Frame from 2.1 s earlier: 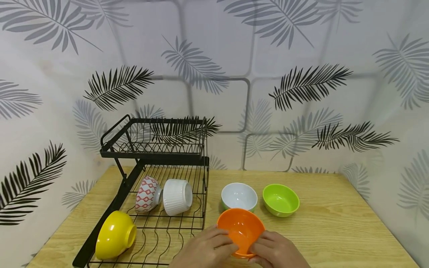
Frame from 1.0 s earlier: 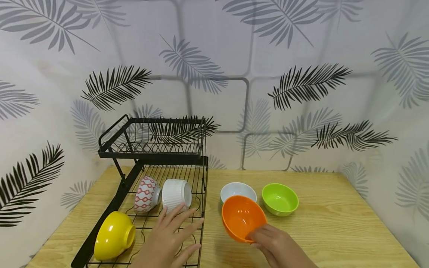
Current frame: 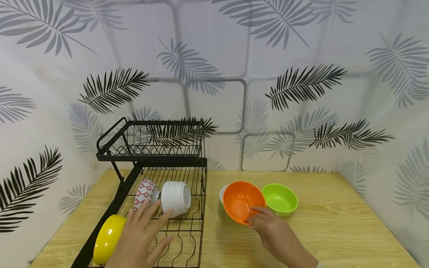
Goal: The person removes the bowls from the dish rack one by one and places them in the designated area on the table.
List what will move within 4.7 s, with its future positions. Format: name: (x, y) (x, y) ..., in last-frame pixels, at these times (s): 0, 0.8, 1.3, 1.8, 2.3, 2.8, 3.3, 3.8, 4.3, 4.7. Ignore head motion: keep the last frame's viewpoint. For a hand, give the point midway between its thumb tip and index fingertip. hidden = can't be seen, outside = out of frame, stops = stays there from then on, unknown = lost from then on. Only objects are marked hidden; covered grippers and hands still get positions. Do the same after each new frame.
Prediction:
orange bowl: (244, 203) (244, 195) (241, 193) (239, 193) stops
left hand: (178, 217) (166, 214) (163, 214) (160, 213) (155, 212) (151, 212) (148, 212) (146, 213) stops
right hand: (245, 218) (244, 208) (241, 205) (239, 204) (238, 204) (238, 204) (238, 205) (238, 205) (236, 204) (234, 205)

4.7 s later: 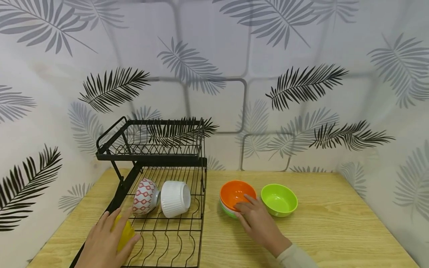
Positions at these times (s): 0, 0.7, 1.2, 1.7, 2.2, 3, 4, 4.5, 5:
yellow bowl: (124, 234) (124, 234) (124, 234) (118, 235) (118, 236) (116, 238) (115, 238) (117, 237) (119, 236)
left hand: (144, 214) (140, 215) (134, 215) (125, 216) (123, 222) (117, 227) (115, 229) unknown
right hand: (234, 205) (235, 203) (241, 206) (251, 207) (259, 208) (260, 214) stops

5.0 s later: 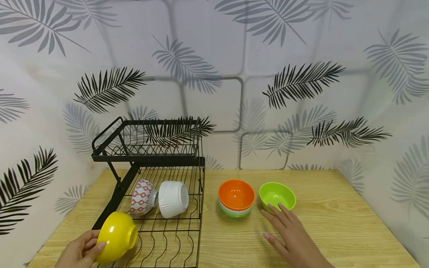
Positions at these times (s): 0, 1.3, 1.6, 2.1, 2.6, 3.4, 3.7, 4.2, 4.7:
yellow bowl: (116, 237) (117, 222) (118, 218) (116, 212) (124, 211) (140, 209) (147, 207) (156, 207) (171, 206)
left hand: (116, 229) (115, 222) (117, 221) (119, 224) (126, 222) (142, 225) (149, 224) (155, 225) (164, 225)

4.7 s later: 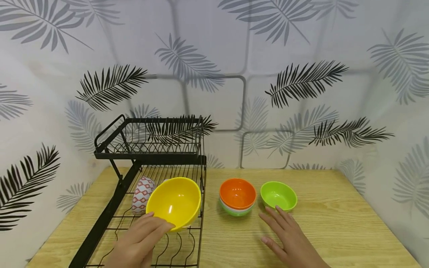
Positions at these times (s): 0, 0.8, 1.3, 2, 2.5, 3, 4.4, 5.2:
yellow bowl: (174, 204) (205, 208) (221, 214) (230, 221) (231, 224) (236, 228) (242, 231) (244, 232)
left hand: (166, 223) (200, 224) (217, 231) (228, 243) (230, 245) (235, 247) (237, 249) (239, 249)
right hand: (258, 218) (258, 218) (257, 218) (257, 217) (255, 220) (249, 229) (243, 247) (244, 250)

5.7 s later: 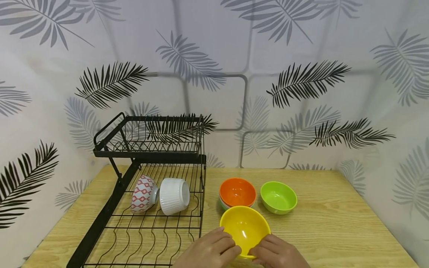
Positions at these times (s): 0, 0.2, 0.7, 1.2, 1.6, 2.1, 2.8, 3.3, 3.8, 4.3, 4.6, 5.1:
yellow bowl: (245, 232) (245, 232) (245, 231) (249, 227) (252, 226) (257, 223) (270, 214) (283, 199) (285, 195) (283, 193) stops
left hand: (241, 250) (241, 250) (239, 245) (229, 229) (217, 219) (207, 211) (199, 206) (197, 205) (193, 202) (191, 201) (189, 200) (187, 199)
right hand: (245, 250) (245, 250) (245, 249) (251, 244) (251, 243) (253, 241) (267, 230) (277, 212) (278, 205) (277, 201) stops

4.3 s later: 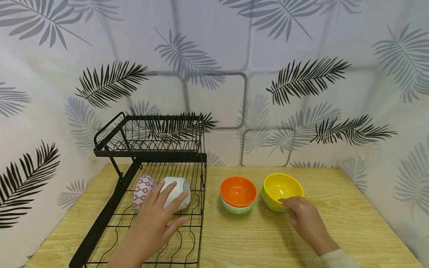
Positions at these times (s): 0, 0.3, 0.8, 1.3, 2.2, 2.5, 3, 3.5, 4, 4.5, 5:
left hand: (191, 199) (190, 198) (187, 198) (188, 198) (192, 198) (192, 196) (191, 191) (183, 183) (178, 181) (177, 181) (173, 181)
right hand: (277, 199) (277, 198) (275, 197) (275, 198) (272, 200) (270, 200) (268, 204) (263, 212) (262, 217) (262, 220) (260, 222)

